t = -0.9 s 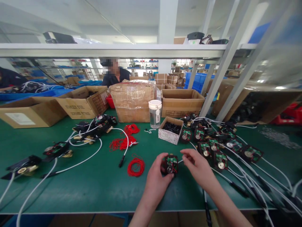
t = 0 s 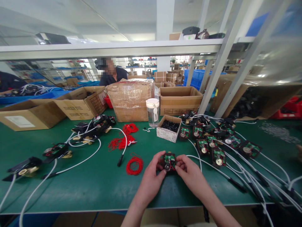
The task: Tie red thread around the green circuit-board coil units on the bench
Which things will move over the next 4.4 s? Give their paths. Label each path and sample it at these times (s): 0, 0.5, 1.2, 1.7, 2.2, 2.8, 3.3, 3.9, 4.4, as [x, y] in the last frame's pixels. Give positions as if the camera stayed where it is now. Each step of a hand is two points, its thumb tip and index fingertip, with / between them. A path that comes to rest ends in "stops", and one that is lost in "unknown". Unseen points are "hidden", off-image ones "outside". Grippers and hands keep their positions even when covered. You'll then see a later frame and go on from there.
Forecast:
small black plastic part: hidden hidden hidden hidden hidden hidden [172, 127] [181, 154] [185, 161]
left hand: [164, 173]/[165, 153] [167, 173]/[165, 154] [163, 172]/[165, 152] [163, 169]/[165, 152] [164, 164]/[165, 156] [167, 170]/[163, 153] [171, 175]/[169, 155] stops
right hand: [176, 167]/[174, 164] [175, 171]/[173, 164] [176, 170]/[174, 162] [185, 149]/[182, 145] [168, 127]/[170, 125] [167, 125]/[168, 123] [177, 126]/[172, 125] [183, 156]/[179, 152] [189, 161]/[185, 160]

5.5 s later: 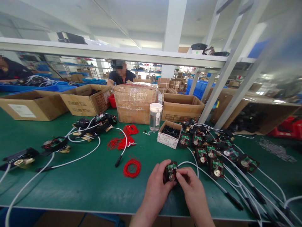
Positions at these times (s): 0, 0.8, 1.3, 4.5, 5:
black coil unit with green circuit board and white cable: [171, 172] [171, 172] [171, 172] [189, 152] [189, 152]
black coil unit with green circuit board and white cable: [55, 144] [55, 144] [55, 144] [153, 164] [165, 183]
left hand: [171, 183]/[171, 163] [171, 182]/[171, 163] [170, 182]/[170, 162] [157, 168]/[148, 161] [166, 196]/[162, 166]
right hand: [177, 173]/[176, 175] [177, 172]/[176, 174] [185, 175]/[181, 176] [189, 184]/[189, 189] [188, 170]/[185, 173]

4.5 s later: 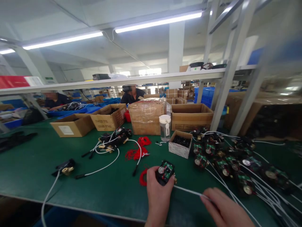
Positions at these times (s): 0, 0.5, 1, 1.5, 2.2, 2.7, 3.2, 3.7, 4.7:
black coil unit with green circuit board and white cable: [165, 172] [179, 192] [184, 191] stops
strand of red thread: hidden hidden hidden hidden hidden [166, 165] [180, 175] [182, 177] [184, 182]
left hand: [170, 176]/[160, 170] [182, 207]/[174, 175] [187, 206]/[183, 177] [156, 181]/[160, 174] [149, 169]/[151, 170] [169, 168]/[164, 168] [179, 177]/[176, 175] [177, 174]/[178, 175] [183, 186]/[181, 187]
right hand: [202, 194]/[204, 200] [202, 181]/[200, 184] [192, 188]/[183, 178] [195, 187]/[192, 175] [195, 188]/[192, 176] [189, 179]/[182, 167] [188, 190]/[182, 177] [190, 187]/[183, 175] [188, 187]/[185, 185]

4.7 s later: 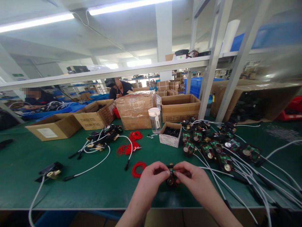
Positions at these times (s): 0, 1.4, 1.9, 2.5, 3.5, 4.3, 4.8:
left hand: [170, 173]/[169, 174] [164, 171]/[166, 173] [164, 171]/[167, 172] [165, 167]/[165, 168] [165, 167]/[166, 170] [163, 179]/[166, 167] [166, 186]/[165, 167]
right hand: [175, 173]/[173, 172] [175, 169]/[173, 171] [176, 167]/[175, 171] [178, 164]/[176, 166] [175, 166]/[174, 167] [179, 177]/[174, 166] [178, 183]/[175, 165]

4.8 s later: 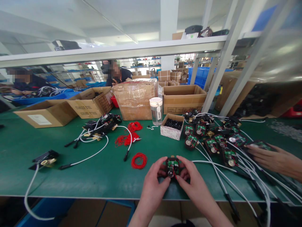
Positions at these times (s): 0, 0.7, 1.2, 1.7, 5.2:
black coil unit with green circuit board and white cable: [172, 168] [173, 167] [172, 169] [177, 157] [205, 147]
black coil unit with green circuit board and white cable: [46, 160] [46, 160] [46, 160] hidden [158, 156]
left hand: [167, 178]/[167, 160] [167, 179]/[167, 160] [165, 176]/[173, 157] [175, 163]/[176, 148] [161, 160]/[153, 147]
right hand: [179, 176]/[176, 158] [179, 178]/[176, 159] [192, 167]/[187, 165] [203, 171]/[198, 171] [176, 181]/[173, 179]

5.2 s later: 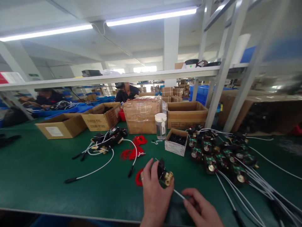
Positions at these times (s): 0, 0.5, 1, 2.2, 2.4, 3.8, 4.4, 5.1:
black coil unit with green circuit board and white cable: [164, 173] [171, 179] [172, 179] [178, 183] stops
left hand: [166, 177]/[159, 162] [173, 193]/[165, 169] [176, 190]/[170, 167] [180, 193]/[179, 171] [171, 190]/[169, 171] [145, 173]/[149, 175] [142, 171]/[145, 171] [136, 167]/[137, 169]
right hand: [183, 203]/[179, 200] [199, 179]/[196, 181] [201, 182]/[198, 184] [200, 184]/[199, 190] [200, 185]/[199, 186] [199, 186]/[197, 183] stops

